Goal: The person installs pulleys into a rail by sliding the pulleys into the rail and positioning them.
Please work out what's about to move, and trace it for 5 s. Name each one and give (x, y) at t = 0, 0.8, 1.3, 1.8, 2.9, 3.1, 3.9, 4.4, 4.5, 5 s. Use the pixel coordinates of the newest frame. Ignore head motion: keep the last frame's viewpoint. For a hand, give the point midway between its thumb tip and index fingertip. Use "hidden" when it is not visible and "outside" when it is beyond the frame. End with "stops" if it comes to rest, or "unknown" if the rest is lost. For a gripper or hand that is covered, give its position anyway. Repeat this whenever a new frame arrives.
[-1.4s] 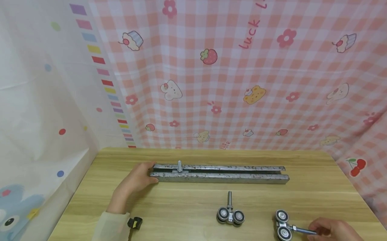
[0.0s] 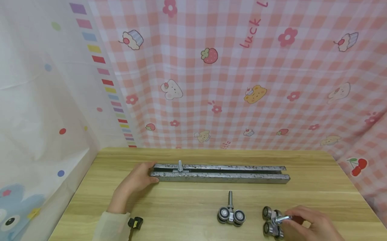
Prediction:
four-wheel metal pulley with bolt: (275, 222) (275, 216) (276, 212) (278, 208) (287, 199) (288, 197) (294, 190) (297, 187) (297, 186) (300, 183)
right hand: (278, 216) (276, 208) (278, 203) (279, 198) (291, 189) (292, 187) (297, 180) (301, 177) (301, 176) (303, 172)

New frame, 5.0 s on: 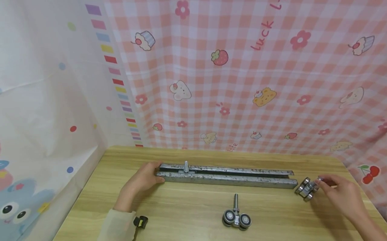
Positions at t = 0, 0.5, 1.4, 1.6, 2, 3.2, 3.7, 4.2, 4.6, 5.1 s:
four-wheel metal pulley with bolt: (308, 189) (309, 186) (310, 184) (311, 183) (310, 183) (305, 181) (304, 180) (302, 180) (301, 179) (297, 178)
right hand: (311, 177) (313, 174) (313, 172) (313, 172) (312, 171) (306, 170) (303, 169) (301, 169) (299, 168) (294, 168)

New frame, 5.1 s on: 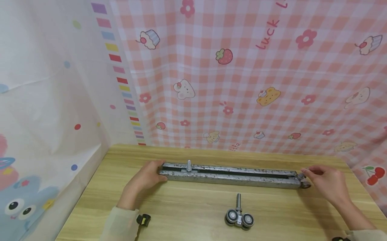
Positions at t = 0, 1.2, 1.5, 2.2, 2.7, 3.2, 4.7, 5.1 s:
four-wheel metal pulley with bolt: (300, 179) (287, 177) (282, 176) (275, 176) (270, 175) (266, 175) (251, 174) (248, 174)
right hand: (298, 168) (284, 168) (280, 167) (272, 167) (266, 167) (263, 167) (249, 165) (246, 165)

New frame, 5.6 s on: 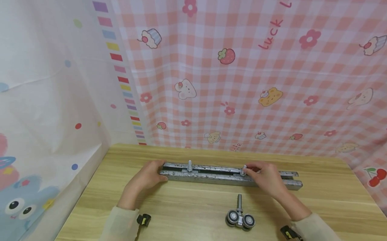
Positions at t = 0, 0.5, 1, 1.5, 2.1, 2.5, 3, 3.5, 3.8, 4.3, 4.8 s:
four-wheel metal pulley with bolt: (242, 174) (238, 173) (234, 173) stops
four-wheel metal pulley with bolt: (240, 217) (240, 217) (240, 217) (240, 217) (240, 217) (240, 217) (240, 217) (240, 217) (240, 219) (239, 227) (237, 230)
right hand: (241, 166) (236, 166) (232, 166) (230, 166) (234, 174) (241, 190) (236, 200) (236, 198) (238, 200) (238, 212) (235, 229)

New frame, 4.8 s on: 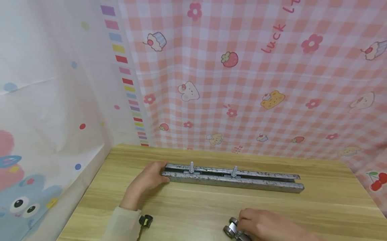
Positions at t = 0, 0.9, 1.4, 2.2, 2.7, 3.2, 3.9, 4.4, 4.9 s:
four-wheel metal pulley with bolt: (238, 232) (239, 230) (243, 227) (249, 222) (254, 219) (262, 216) (273, 212) (279, 210) (286, 208)
right hand: (237, 230) (237, 225) (241, 220) (248, 215) (254, 211) (262, 208) (272, 203) (280, 201) (287, 198)

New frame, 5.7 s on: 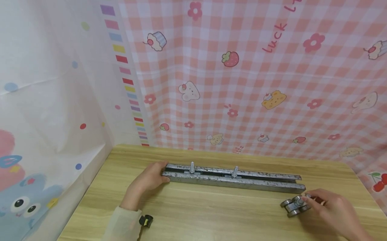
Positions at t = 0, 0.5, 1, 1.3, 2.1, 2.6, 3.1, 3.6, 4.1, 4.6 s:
four-wheel metal pulley with bolt: (296, 206) (303, 202) (309, 199) (314, 198) (321, 191) (322, 190) (321, 189) (319, 188) (315, 187) (313, 186)
right hand: (297, 195) (305, 190) (313, 185) (317, 183) (325, 178) (326, 176) (322, 174) (320, 175) (317, 175) (313, 174)

